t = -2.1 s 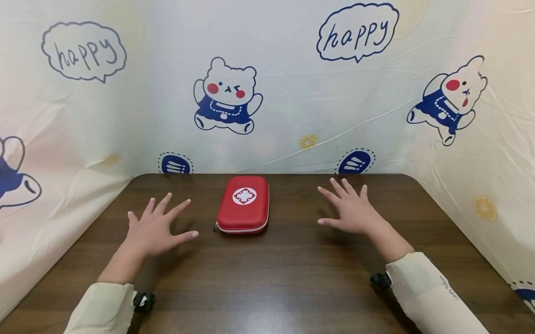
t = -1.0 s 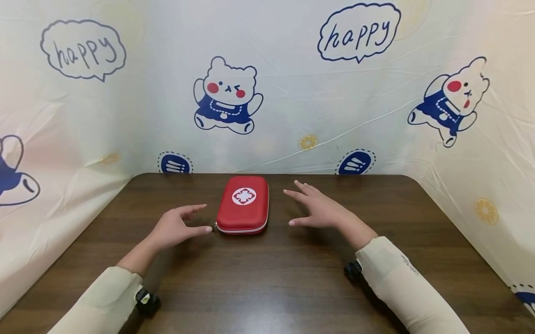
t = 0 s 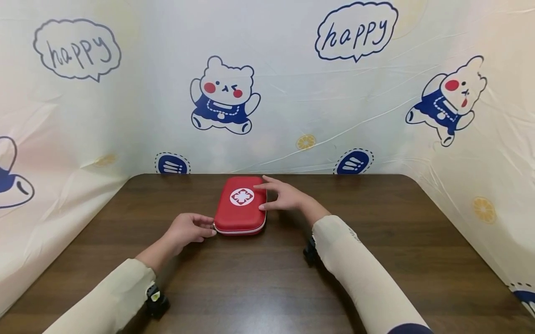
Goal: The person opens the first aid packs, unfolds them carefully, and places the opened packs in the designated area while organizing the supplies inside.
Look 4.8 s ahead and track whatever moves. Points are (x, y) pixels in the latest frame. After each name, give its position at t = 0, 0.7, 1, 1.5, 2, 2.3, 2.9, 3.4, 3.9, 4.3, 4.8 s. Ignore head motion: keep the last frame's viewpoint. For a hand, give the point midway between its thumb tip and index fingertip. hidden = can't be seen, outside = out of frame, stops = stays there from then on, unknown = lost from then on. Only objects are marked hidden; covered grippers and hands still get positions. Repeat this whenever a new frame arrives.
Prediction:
red zippered first aid case: (241, 205) (241, 205) (242, 204) (242, 204) (244, 206) (247, 208) (256, 210) (262, 210) (265, 208) stops
left hand: (207, 228) (205, 234) (206, 238) (226, 244) (230, 245) (222, 244) (212, 232) (214, 223) (219, 218) (220, 220) (221, 233)
right hand: (250, 198) (243, 203) (243, 204) (243, 203) (246, 206) (253, 210) (269, 212) (279, 215) (285, 214) stops

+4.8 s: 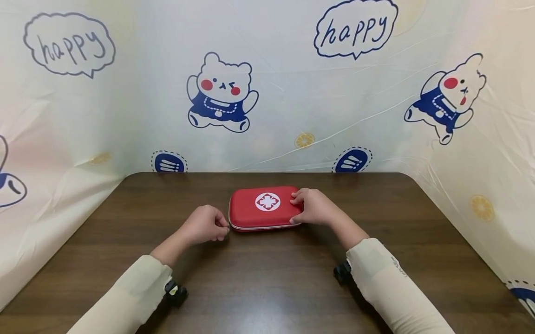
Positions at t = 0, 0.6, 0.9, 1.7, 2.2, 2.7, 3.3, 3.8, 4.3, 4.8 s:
left hand: (218, 232) (241, 239) (250, 239) (248, 243) (234, 238) (226, 223) (224, 228) (223, 244) (240, 256) (254, 259)
right hand: (282, 212) (281, 212) (280, 213) (282, 215) (280, 216) (275, 218) (271, 222) stops

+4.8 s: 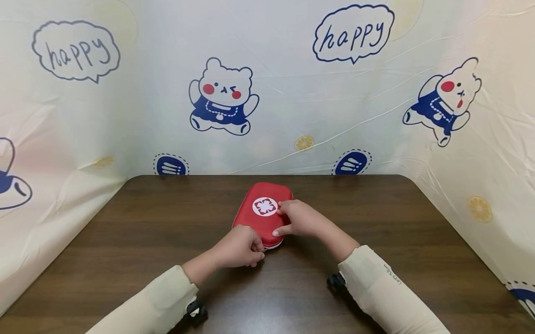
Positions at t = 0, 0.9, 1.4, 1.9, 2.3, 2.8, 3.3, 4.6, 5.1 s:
left hand: (254, 260) (220, 249) (213, 230) (226, 246) (227, 247) (218, 230) (229, 216) (250, 202) (250, 211)
right hand: (267, 225) (279, 221) (276, 226) (276, 226) (277, 226) (285, 211) (286, 201) (275, 250) (271, 244)

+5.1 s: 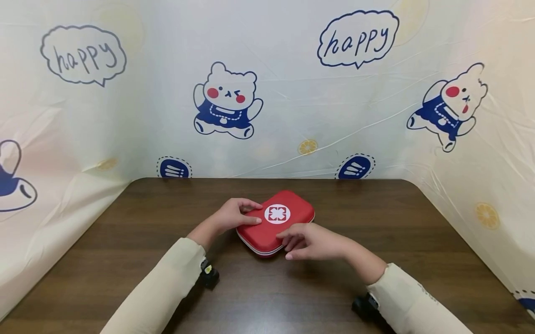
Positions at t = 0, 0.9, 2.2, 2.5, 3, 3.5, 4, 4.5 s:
left hand: (254, 215) (239, 215) (235, 224) (236, 224) (236, 223) (236, 209) (234, 194) (234, 190)
right hand: (274, 249) (300, 219) (303, 224) (304, 224) (307, 222) (309, 206) (305, 194) (303, 189)

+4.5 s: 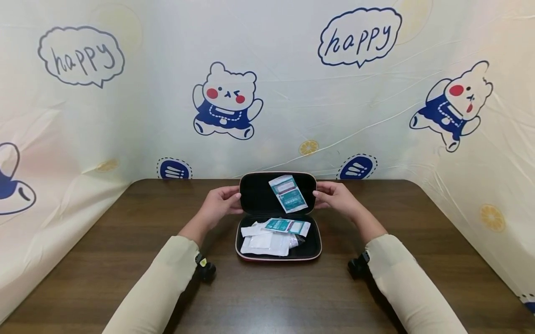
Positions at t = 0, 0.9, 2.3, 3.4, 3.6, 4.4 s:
red zippered first aid case: (278, 218) (283, 228) (285, 237) stops
teal and white wipe packet: (288, 194) (288, 194) (288, 194) (288, 194) (288, 194) (293, 210)
left hand: (234, 191) (238, 200) (238, 212) (243, 215) stops
right hand: (304, 190) (308, 196) (307, 205) (307, 204) (306, 197) (287, 198)

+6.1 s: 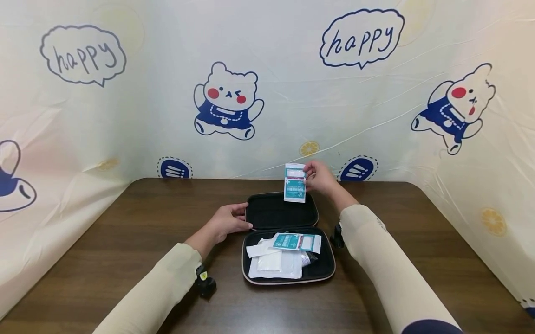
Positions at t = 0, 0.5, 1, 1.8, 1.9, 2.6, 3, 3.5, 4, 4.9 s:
teal and white wipe packet: (295, 183) (293, 187) (292, 188) (291, 199) (291, 200) (287, 202) (287, 202) (291, 208) stops
right hand: (297, 178) (294, 181) (294, 183) (291, 191) (291, 191) (285, 189) (284, 189) (288, 194) (291, 196) (295, 196)

